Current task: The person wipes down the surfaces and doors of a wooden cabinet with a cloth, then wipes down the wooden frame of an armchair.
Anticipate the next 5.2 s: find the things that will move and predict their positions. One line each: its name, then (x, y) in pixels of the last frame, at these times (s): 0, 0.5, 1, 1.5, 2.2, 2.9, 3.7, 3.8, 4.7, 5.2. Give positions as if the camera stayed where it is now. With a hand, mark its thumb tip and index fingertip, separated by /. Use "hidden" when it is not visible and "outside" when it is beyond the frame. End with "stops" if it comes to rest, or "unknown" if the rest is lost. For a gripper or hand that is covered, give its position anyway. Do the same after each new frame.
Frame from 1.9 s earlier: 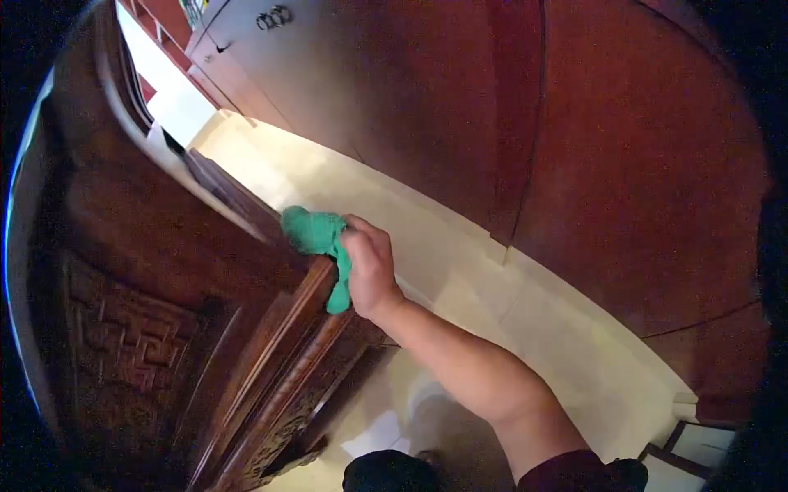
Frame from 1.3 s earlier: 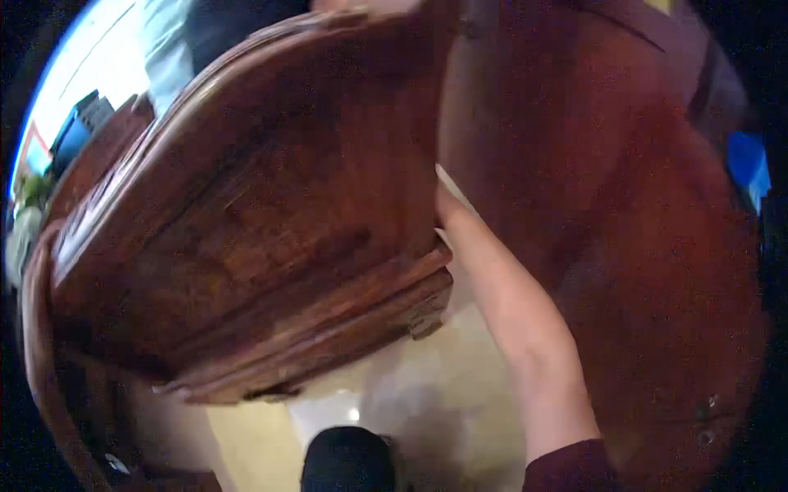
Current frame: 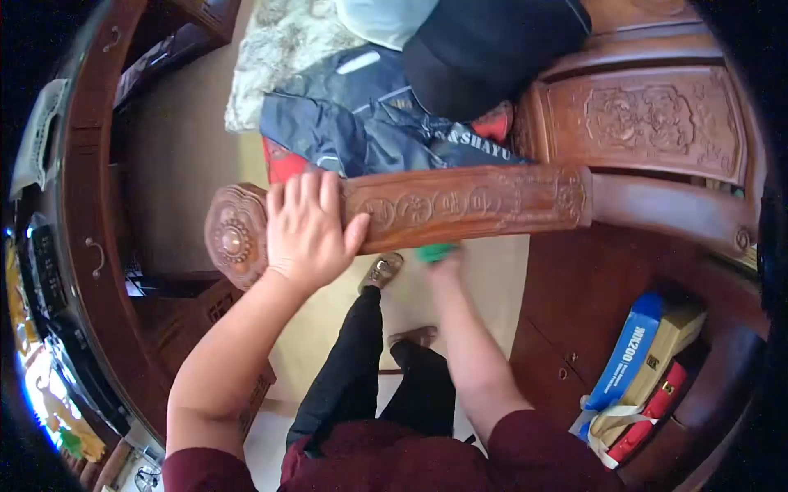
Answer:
green cleaning cloth: (435, 252) (445, 240) (454, 229) (324, 241) (258, 246) (274, 239) (505, 210) (501, 205) (259, 272) (289, 257)
left hand: (359, 217)/(331, 175) (360, 218)/(332, 174) (353, 222)/(320, 192) (317, 360)/(315, 347) (292, 389)/(291, 382) (295, 398)/(294, 393) (346, 379)/(330, 370) (355, 379)/(339, 371) (334, 385)/(322, 377) (336, 384)/(324, 376)
right hand: (454, 229)/(440, 220) (330, 207)/(328, 192) (475, 195)/(462, 187) (325, 238)/(331, 225) (267, 262)/(259, 240) (284, 257)/(276, 237) (510, 201)/(500, 199) (507, 191)/(498, 192) (260, 265)/(259, 259) (286, 252)/(283, 249)

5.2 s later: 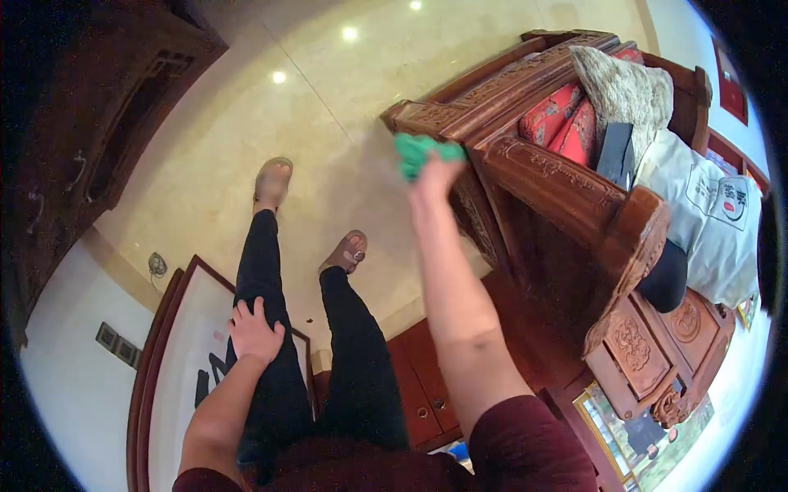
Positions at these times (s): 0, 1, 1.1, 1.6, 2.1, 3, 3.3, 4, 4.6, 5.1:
green cleaning cloth: (422, 154) (444, 104) (464, 102) (486, 111) (575, 58) (635, 41) (580, 55) (641, 31) (676, 37) (728, 102)
left hand: (276, 326)/(256, 299) (453, 92)/(436, 98) (472, 109)/(457, 96) (479, 122)/(485, 111) (578, 65)/(574, 58) (630, 43)/(631, 40) (573, 59)/(576, 56) (646, 36)/(634, 31) (684, 45)/(677, 46) unknown
right hand: (426, 146)/(431, 142) (655, 241)/(669, 208) (659, 240)/(666, 209) (642, 253)/(649, 226) (653, 257)/(652, 225) (642, 293)/(642, 269) (575, 344)/(579, 319) (652, 278)/(641, 259) (717, 108)/(700, 113) unknown

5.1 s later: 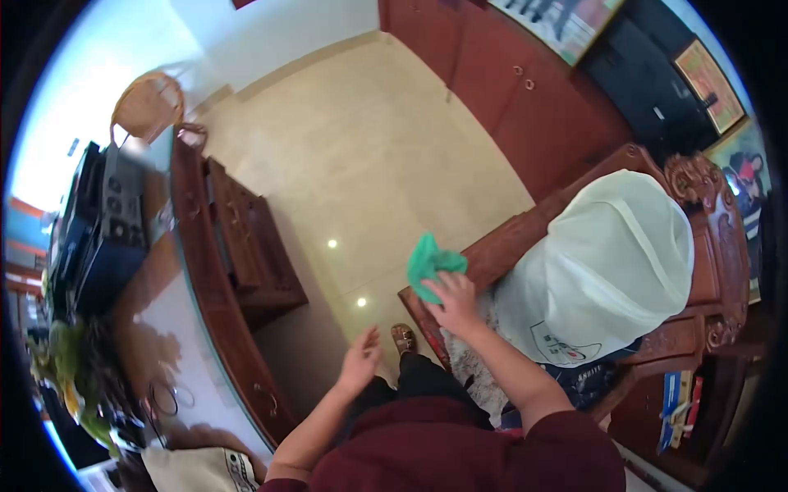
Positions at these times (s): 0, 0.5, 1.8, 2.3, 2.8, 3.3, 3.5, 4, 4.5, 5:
green cleaning cloth: (431, 266) (444, 249) (499, 142) (539, 184) (558, 268) (515, 200) (537, 196) (558, 237) (542, 215) (560, 229)
left hand: (379, 349)/(376, 328) (326, 285)/(330, 280) (503, 143)/(497, 153) (536, 183)/(532, 186) (551, 264)/(558, 270) (517, 196)/(512, 203) (541, 195)/(535, 202) (555, 233)/(551, 239) (554, 214)/(546, 222) (561, 227)/(548, 230)
right hand: (435, 301)/(428, 282) (440, 268)/(440, 253) (485, 141)/(497, 141) (507, 223)/(533, 217) (512, 224)/(538, 213) (503, 228)/(533, 217) stops

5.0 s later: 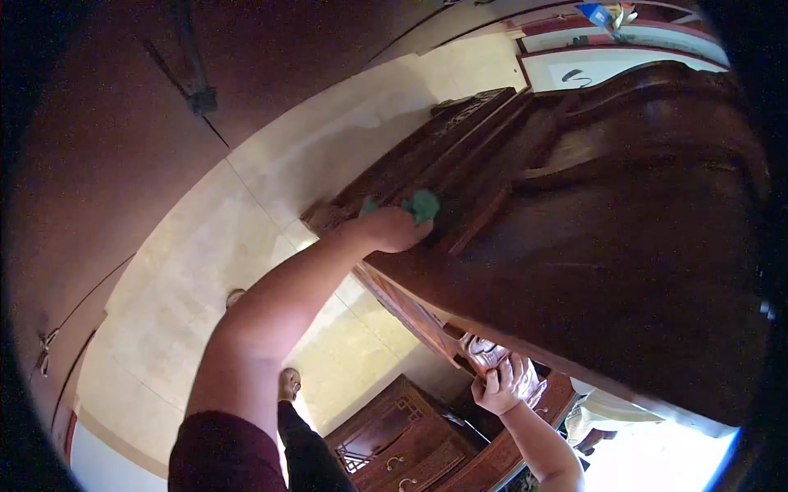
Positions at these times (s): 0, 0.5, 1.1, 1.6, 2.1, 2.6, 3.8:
green cleaning cloth: (417, 207) (504, 187) (359, 236) hidden (397, 306) (298, 381) (280, 417)
left hand: (437, 225)/(414, 234) (505, 213)/(497, 190) (378, 246)/(367, 237) unknown
right hand: (481, 381)/(489, 369) (482, 380)/(493, 366) (478, 378)/(489, 365) (484, 385)/(490, 366) (481, 386)/(488, 368) outside (509, 473)/(509, 472)

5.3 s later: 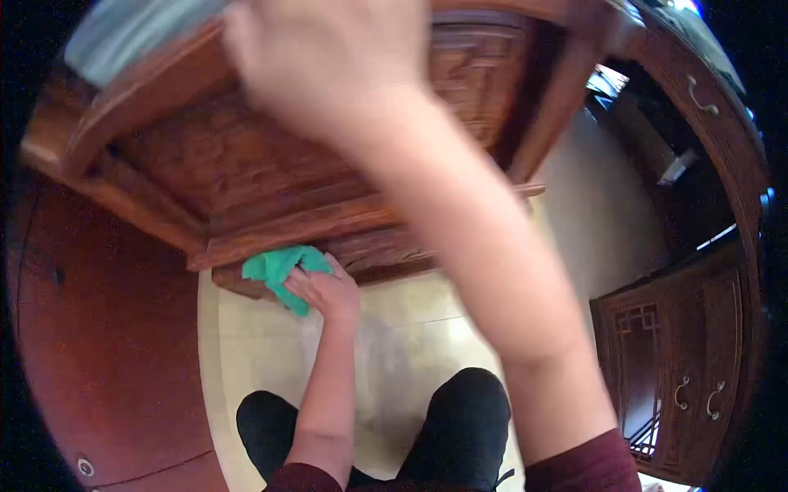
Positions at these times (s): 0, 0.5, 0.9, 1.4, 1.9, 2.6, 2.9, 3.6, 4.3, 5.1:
green cleaning cloth: (286, 272) (483, 226) (507, 221) (264, 270) (313, 257) (482, 301) (490, 198) (224, 263) (321, 216) (523, 149)
left hand: (329, 252)/(302, 255) (511, 242)/(509, 217) (512, 242)/(520, 223) (284, 282)/(275, 269) (338, 271)/(329, 257) (465, 304)/(471, 258) (379, 43)/outside (329, 31)/outside (312, 8)/outside (361, 10)/outside
right hand: (230, 0)/outside (287, 6)/outside (284, 17)/(320, 3) (289, 13)/outside (291, 7)/outside (494, 293)/(484, 277) (481, 218)/(512, 193) (234, 277)/(231, 263) (308, 235)/(318, 217) (518, 174)/(547, 150)

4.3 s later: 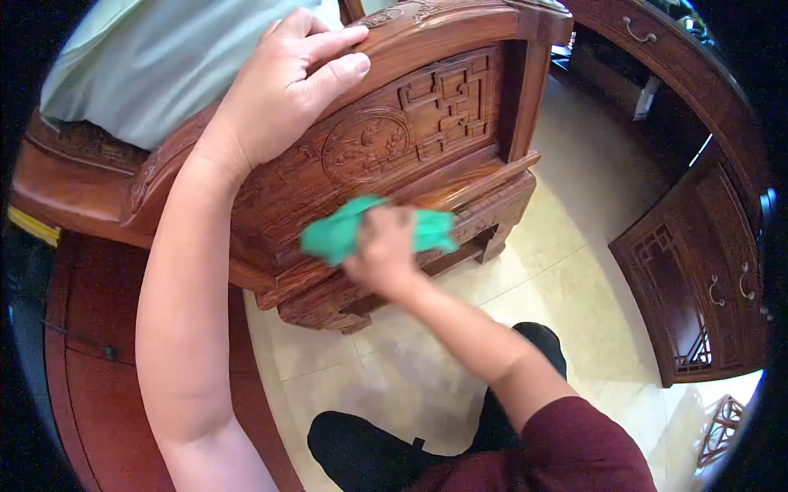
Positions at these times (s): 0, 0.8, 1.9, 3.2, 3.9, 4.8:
green cleaning cloth: (363, 230) (507, 130) (497, 105) (554, 137) (541, 135) (483, 196)
left hand: (353, 63)/(360, 35) (386, 61)/(370, 22) (389, 79)/(334, 26) (383, 88)/(330, 28) (381, 90)/(342, 28) (372, 89)/(372, 15)
right hand: (355, 250)/(362, 231) (510, 151)/(525, 125) (499, 106)/(487, 107) (539, 154)/(540, 149) (544, 163)/(542, 161) (497, 215)/(498, 195)

